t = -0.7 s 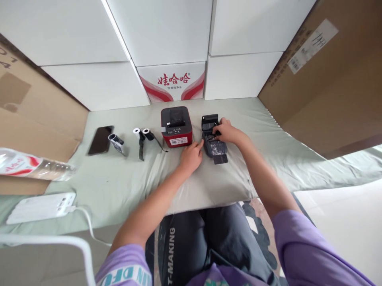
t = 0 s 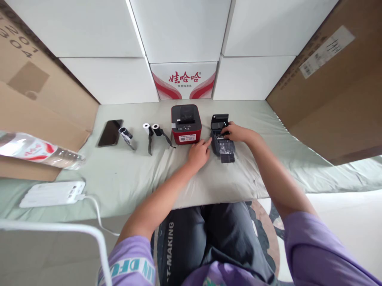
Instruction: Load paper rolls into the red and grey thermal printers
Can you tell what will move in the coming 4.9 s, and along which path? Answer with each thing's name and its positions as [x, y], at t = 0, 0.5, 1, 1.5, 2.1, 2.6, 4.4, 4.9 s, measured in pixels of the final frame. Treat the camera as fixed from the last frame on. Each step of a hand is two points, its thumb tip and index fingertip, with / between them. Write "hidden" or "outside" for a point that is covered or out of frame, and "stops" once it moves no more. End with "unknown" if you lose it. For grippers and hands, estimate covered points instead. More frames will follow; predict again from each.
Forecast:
paper roll with dark printed tail: [222, 137] [223, 136] [223, 136] [224, 136] [223, 135] [224, 133] [148, 139] [147, 133]
right hand: [224, 138]/[220, 135] [226, 137]/[220, 134] [224, 133]/[222, 133] [225, 135]/[220, 133] [227, 135]/[222, 135] [225, 132]/[219, 131] [132, 132]/[129, 131] [179, 122]/[177, 123]

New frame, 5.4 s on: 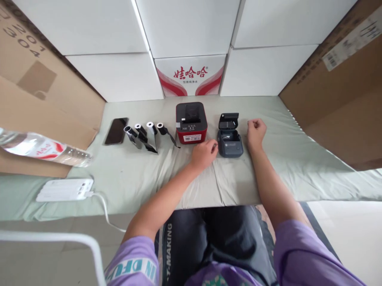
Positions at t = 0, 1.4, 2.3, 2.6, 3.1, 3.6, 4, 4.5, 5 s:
grey portable thermal printer: [230, 140] [230, 140] [230, 140] [235, 140] [232, 143] [232, 144] [230, 144] [230, 143] [226, 119]
black paper roll with white end: [162, 130] [223, 114] [231, 134] [233, 136] hidden hidden hidden hidden hidden
left hand: [217, 147]/[218, 146] [228, 120]/[224, 104] [231, 138]/[231, 135] [236, 123]/[237, 122] [231, 134]/[233, 132] [230, 138]/[231, 131] [230, 137]/[229, 131] [203, 112]/[201, 116] [188, 112]/[188, 105]
right hand: [250, 122]/[249, 125] [246, 123]/[245, 126] [246, 123]/[245, 125] [245, 122]/[244, 125] [238, 123]/[236, 125] [233, 135]/[227, 130] [235, 132]/[231, 127] [220, 158]/[237, 139] [218, 127]/[234, 115]

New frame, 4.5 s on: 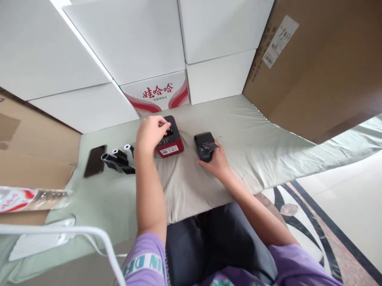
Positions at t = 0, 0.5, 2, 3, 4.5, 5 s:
grey portable thermal printer: [205, 146] [198, 125] stops
red and black thermal printer: [169, 137] [165, 137] [165, 138] [178, 154] stops
left hand: [169, 125]/[170, 129] [157, 128]/[158, 121] [154, 140]/[160, 132] [166, 159]/[163, 145] [175, 149]/[178, 151] [166, 144]/[170, 142]
right hand: [200, 163]/[211, 142] [193, 134]/[204, 120] [169, 152]/[174, 127] [183, 172]/[190, 146] [174, 284]/[172, 278] [174, 282]/[174, 276]

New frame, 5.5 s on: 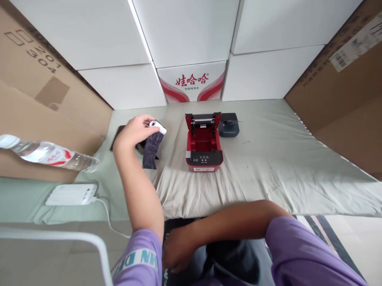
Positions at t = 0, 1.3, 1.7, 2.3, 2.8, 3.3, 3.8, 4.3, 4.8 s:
paper roll with dark printed tail: hidden hidden hidden [157, 119] [205, 143] [205, 145] [207, 146] hidden hidden
white paper roll with dark tail: [158, 129] [165, 135] stops

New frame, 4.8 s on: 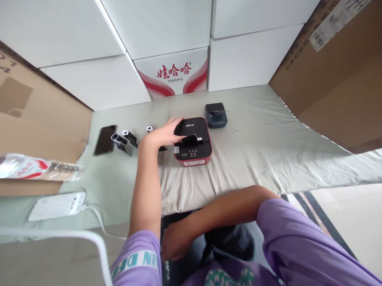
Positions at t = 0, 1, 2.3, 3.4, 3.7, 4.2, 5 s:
grey portable thermal printer: [216, 115] [216, 115] [211, 127] [212, 138] stops
red and black thermal printer: [192, 141] [177, 105] [178, 110] stops
left hand: [188, 138]/[186, 120] [164, 108]/[165, 95] [196, 142]/[201, 129] [196, 145]/[200, 136] [194, 145]/[198, 135] [195, 143]/[199, 136] [196, 145]/[201, 142]
right hand: [172, 257]/[173, 257] [179, 122]/[187, 97] [205, 138]/[216, 122] [205, 147]/[215, 130] stops

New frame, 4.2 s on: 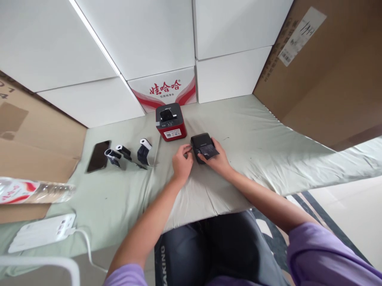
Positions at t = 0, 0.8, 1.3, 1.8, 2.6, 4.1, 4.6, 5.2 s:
black paper roll with white end: hidden hidden [202, 142] [202, 142] [202, 140] hidden [133, 141] [133, 141]
black paper roll with white end: [124, 151] [124, 151] [124, 151] [124, 151] [124, 151] [124, 151] [124, 151] [101, 129]
left hand: [188, 153]/[192, 145] [190, 154]/[195, 151] [187, 148]/[191, 134] [188, 137]/[192, 129] [197, 145]/[197, 142] unknown

